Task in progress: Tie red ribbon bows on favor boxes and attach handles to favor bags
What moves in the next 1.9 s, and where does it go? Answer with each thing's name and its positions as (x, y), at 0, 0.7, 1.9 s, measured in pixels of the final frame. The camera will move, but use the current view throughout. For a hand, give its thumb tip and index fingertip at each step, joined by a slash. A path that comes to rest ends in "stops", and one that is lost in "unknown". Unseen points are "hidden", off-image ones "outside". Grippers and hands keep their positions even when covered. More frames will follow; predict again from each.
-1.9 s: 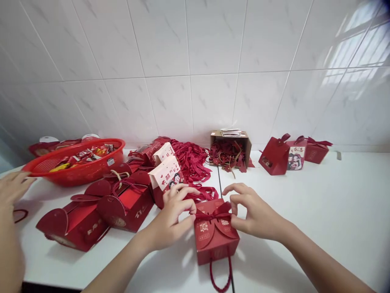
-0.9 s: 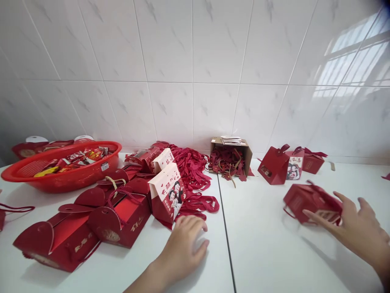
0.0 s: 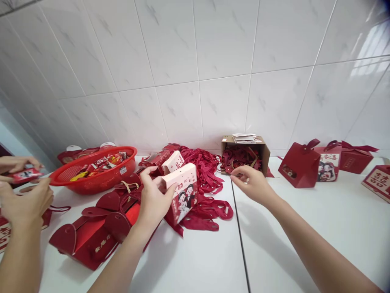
bride-and-groom favor bag: (181, 194) (221, 161) (229, 148)
left hand: (177, 181)/(160, 166) (212, 138)/(206, 135) (223, 150)/(232, 133)
right hand: (231, 175)/(231, 176) (234, 141)/(237, 130) (218, 163)/(245, 121)

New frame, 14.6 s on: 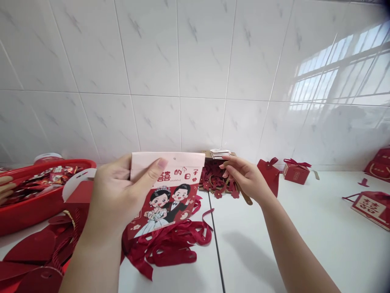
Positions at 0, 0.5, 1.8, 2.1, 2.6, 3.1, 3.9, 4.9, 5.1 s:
bride-and-groom favor bag: (166, 194) (226, 227) (219, 237) (219, 238) (231, 243) (231, 244) (205, 213) (230, 194) (228, 194)
tan handle strap: (244, 192) (243, 206) (231, 203) (235, 209) (244, 223) (243, 217) (213, 218) (203, 182) (192, 179)
left hand: (164, 161)/(160, 167) (220, 228)/(233, 224) (217, 222)/(224, 225) (214, 223)/(227, 224) (226, 237)/(239, 235) (229, 237)/(239, 233) (212, 188)/(221, 185) (202, 184)/(194, 180) (187, 181)/(184, 188)
right hand: (227, 166)/(221, 158) (224, 191)/(226, 180) (232, 188)/(232, 181) (230, 194)/(234, 186) (242, 210)/(242, 209) (247, 206)/(247, 205) (225, 197)/(224, 199) (233, 173)/(246, 179) (229, 174)/(242, 180)

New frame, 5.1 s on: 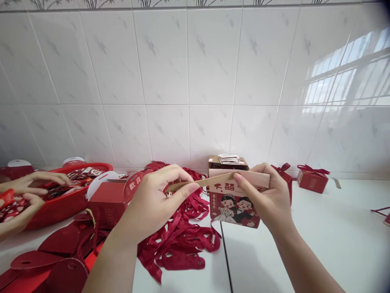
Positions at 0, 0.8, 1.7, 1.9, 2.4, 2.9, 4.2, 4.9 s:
bride-and-groom favor bag: (236, 198) (235, 208) (240, 202) (239, 203) (239, 202) (236, 204) (235, 194) (263, 191)
tan handle strap: (201, 182) (202, 230) (208, 205) (209, 209) (209, 208) (212, 225) (221, 205) (252, 163)
left hand: (196, 184)/(194, 190) (215, 203)/(227, 205) (216, 201)/(225, 201) (218, 204)/(228, 205) (220, 203)/(230, 204) (224, 227)/(235, 220) (227, 207)/(224, 184) (215, 178)/(200, 154)
right hand: (237, 178)/(250, 184) (233, 224)/(237, 232) (237, 219)/(245, 220) (238, 221)/(246, 222) (238, 223)/(248, 220) (242, 224)/(252, 225) (240, 206)/(246, 209) (269, 190)/(271, 188)

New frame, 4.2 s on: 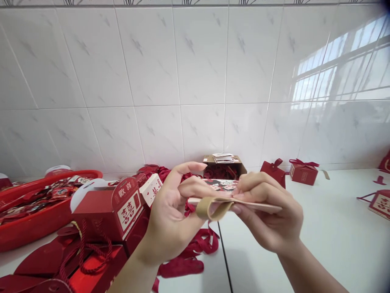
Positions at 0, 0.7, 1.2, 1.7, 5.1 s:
bride-and-groom favor bag: (229, 195) (258, 188) (277, 179) (275, 175) (275, 175)
tan handle strap: hidden (245, 161) (273, 163) (264, 160) (264, 160)
second bride-and-groom favor bag: (151, 190) (151, 190) (151, 190) (145, 202) hidden
left hand: (221, 210)/(217, 186) (208, 179)/(192, 155) unknown
right hand: (234, 207)/(239, 210) (263, 188)/(266, 185) (276, 182)/(293, 181) (196, 186)/(201, 169) (266, 229)/(250, 239)

